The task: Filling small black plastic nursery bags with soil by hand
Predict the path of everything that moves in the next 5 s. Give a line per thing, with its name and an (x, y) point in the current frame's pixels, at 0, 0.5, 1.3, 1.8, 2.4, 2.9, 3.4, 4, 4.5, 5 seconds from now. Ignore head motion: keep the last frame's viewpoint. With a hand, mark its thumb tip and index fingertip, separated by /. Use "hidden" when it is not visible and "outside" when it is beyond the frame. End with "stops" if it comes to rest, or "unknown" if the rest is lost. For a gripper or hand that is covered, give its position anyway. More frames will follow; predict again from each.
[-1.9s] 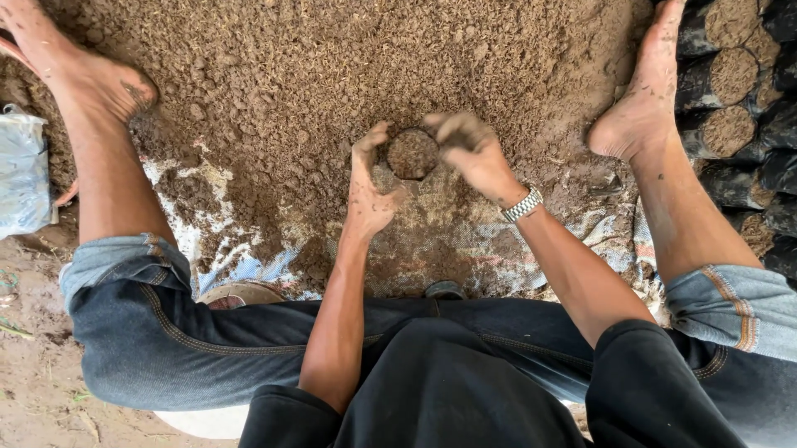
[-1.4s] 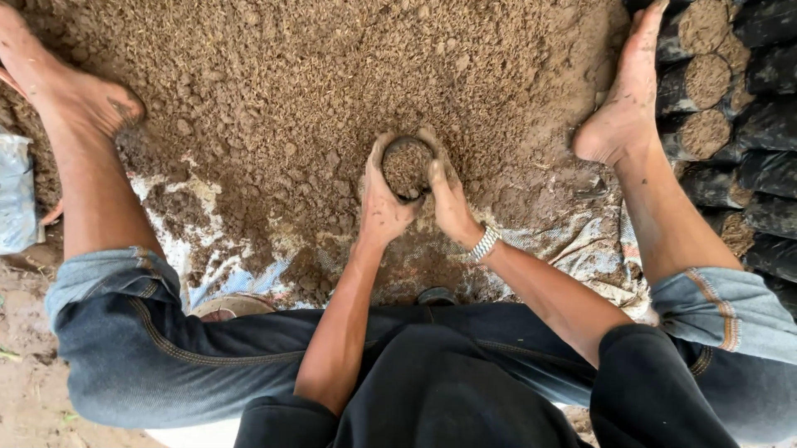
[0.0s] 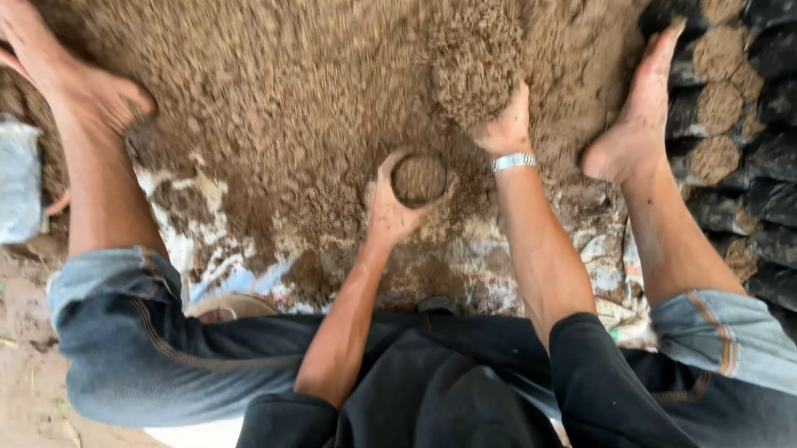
black plastic nursery bag: (418, 179) (422, 171) (438, 176) (434, 172) (415, 179) (435, 180) (442, 172) (442, 172) (421, 180) (436, 174)
left hand: (445, 207)/(403, 151) (452, 202)/(400, 139) (459, 192)/(436, 153) (467, 189)/(439, 138) (446, 210)/(387, 140) (470, 182)/(460, 168) (497, 198)/(479, 148) (502, 134)/(478, 74) (432, 202)/(429, 155) (415, 198)/(451, 165)
right hand: (526, 82)/(498, 94) (472, 100)/(447, 110) (452, 130)/(445, 115) (444, 129)/(437, 103) (432, 175)/(434, 168) (481, 121)/(481, 116) (470, 135)/(464, 123) (480, 143)/(487, 129) (415, 260)/(415, 243) (464, 136)/(460, 141)

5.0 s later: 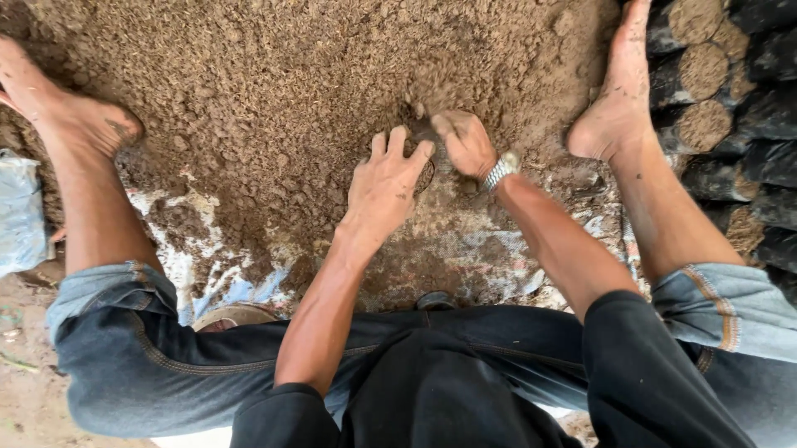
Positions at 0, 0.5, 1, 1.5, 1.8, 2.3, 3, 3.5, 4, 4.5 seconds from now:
black plastic nursery bag: (408, 164) (412, 168) (406, 163) (411, 163) (415, 162) (416, 162) (418, 160) (409, 164) (558, 58) hidden
left hand: (392, 192)/(424, 155) (432, 206)/(379, 143) (434, 190)/(392, 138) (439, 193)/(397, 135) (447, 186)/(394, 129) (427, 165)/(413, 147) (385, 139)/(389, 135) (436, 189)/(400, 149) (564, 109)/(533, 14) (495, 137)/(480, 105)
right hand: (439, 126)/(438, 131) (448, 128)/(413, 122) (440, 127)/(415, 118) (446, 116)/(452, 84) (431, 153)/(419, 122) (413, 153)/(412, 131) (413, 115)/(410, 98) (417, 133)/(408, 86) (539, 99)/(604, 23) unknown

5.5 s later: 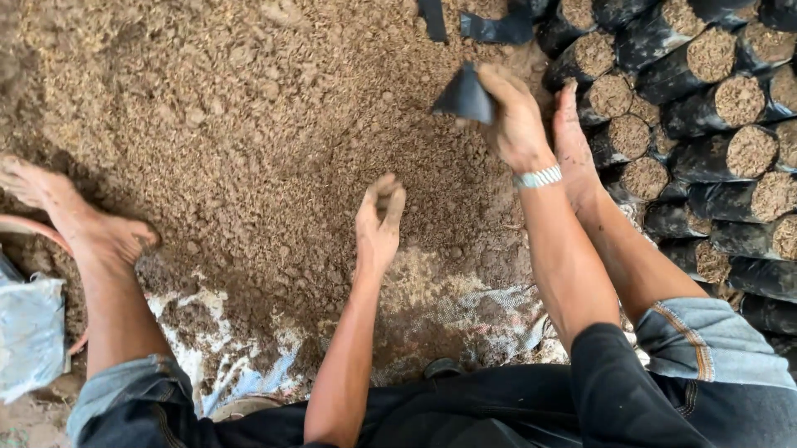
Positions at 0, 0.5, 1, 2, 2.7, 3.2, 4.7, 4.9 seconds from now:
black plastic nursery bag: (466, 96) (438, 181) (387, 226) (394, 246) (394, 218) (385, 198) (297, 250) (298, 255)
left hand: (397, 195)/(392, 178) (396, 195)/(400, 186) (397, 206)/(383, 223) (399, 215)/(400, 240) (381, 214)/(383, 210) (357, 209)/(357, 201) (277, 229)/(278, 229) (277, 229)/(278, 225)
right hand: (477, 75)/(477, 77) (463, 156)/(480, 153) (400, 238)/(410, 227) (401, 230)/(404, 237) (414, 204)/(408, 207) (417, 203)/(412, 198) (399, 204)/(390, 223) (396, 196)/(368, 242)

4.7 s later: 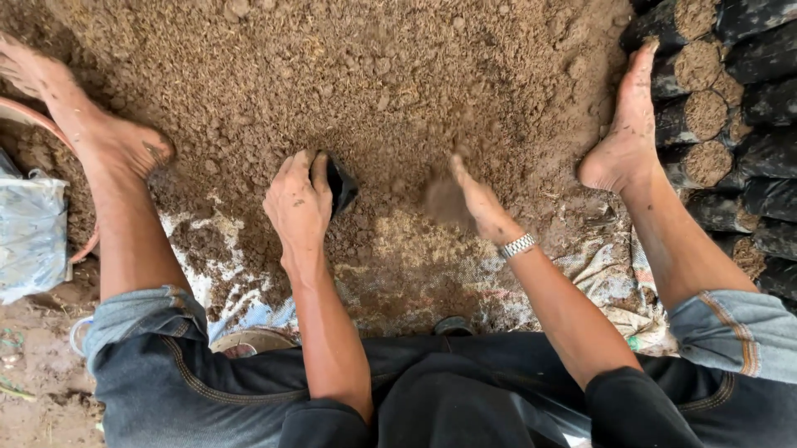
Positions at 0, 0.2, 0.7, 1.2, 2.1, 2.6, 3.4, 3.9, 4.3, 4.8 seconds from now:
black plastic nursery bag: (339, 185) (343, 190) (378, 195) (418, 188) (419, 174) (382, 169) (442, 219) (437, 189) (433, 190) (412, 176)
left hand: (320, 158)/(319, 159) (325, 157)/(325, 154) (368, 167)/(371, 167) (399, 178)/(399, 168) (390, 179)/(400, 146) (369, 152)/(376, 133) (430, 218)/(441, 202) (421, 185)/(423, 175) (417, 187)/(421, 163) (379, 178)/(389, 153)
right hand: (458, 150)/(436, 171) (452, 141)/(406, 188) (381, 75)/(351, 103) (454, 137)/(425, 131) (422, 171)/(442, 150) (432, 157)/(443, 178) (483, 65)/(448, 84) (473, 113)/(448, 128) (451, 181)/(449, 172) (447, 159)/(443, 169)

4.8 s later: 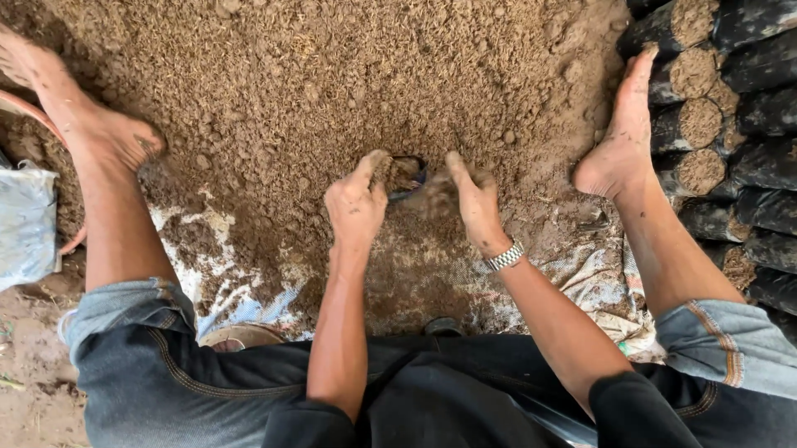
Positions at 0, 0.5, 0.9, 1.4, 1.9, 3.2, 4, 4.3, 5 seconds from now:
black plastic nursery bag: (402, 177) (361, 212) (414, 202) (414, 196) (412, 197) (412, 197) (418, 194) (417, 195) (402, 201)
left hand: (370, 178)/(381, 153) (327, 216)/(343, 198) (393, 211)/(399, 191) (393, 216)/(391, 193) (372, 194)/(379, 176) (318, 81)/(286, 91) (402, 191)/(408, 167) (389, 190)/(398, 173) (373, 198)/(384, 185)
right hand: (438, 161)/(434, 170) (418, 112)/(390, 123) (431, 89)/(422, 93) (442, 99)/(447, 91) (438, 88)/(448, 84) (442, 22)/(446, 24) (474, 143)/(447, 149) (445, 169)/(425, 177) (461, 176)/(414, 225)

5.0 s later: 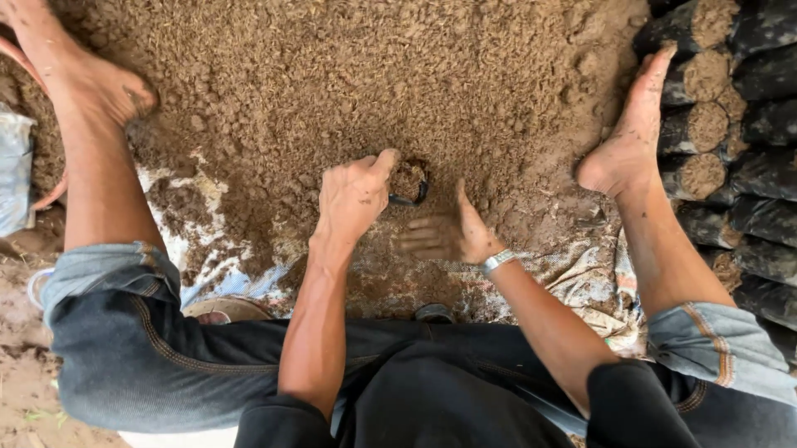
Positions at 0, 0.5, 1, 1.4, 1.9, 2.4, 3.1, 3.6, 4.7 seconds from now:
black plastic nursery bag: (406, 182) (438, 198) (429, 174) (412, 170) (417, 171) (413, 172) (412, 168) (437, 172) (428, 165)
left hand: (377, 176)/(389, 163) (407, 183)/(420, 171) (409, 158)/(417, 152) (384, 177)/(391, 157) (394, 184)/(397, 158) (380, 169)/(386, 141) (435, 189)/(405, 139) (458, 210)/(432, 137) (424, 206)/(412, 145)
right hand: (468, 161)/(414, 208) (480, 65)/(445, 75) (496, 115)/(472, 112) (421, 149)/(441, 135) (432, 185)/(440, 173) (457, 153)/(446, 148) (413, 215)/(422, 206) (483, 152)/(440, 132) (450, 171)/(444, 152)

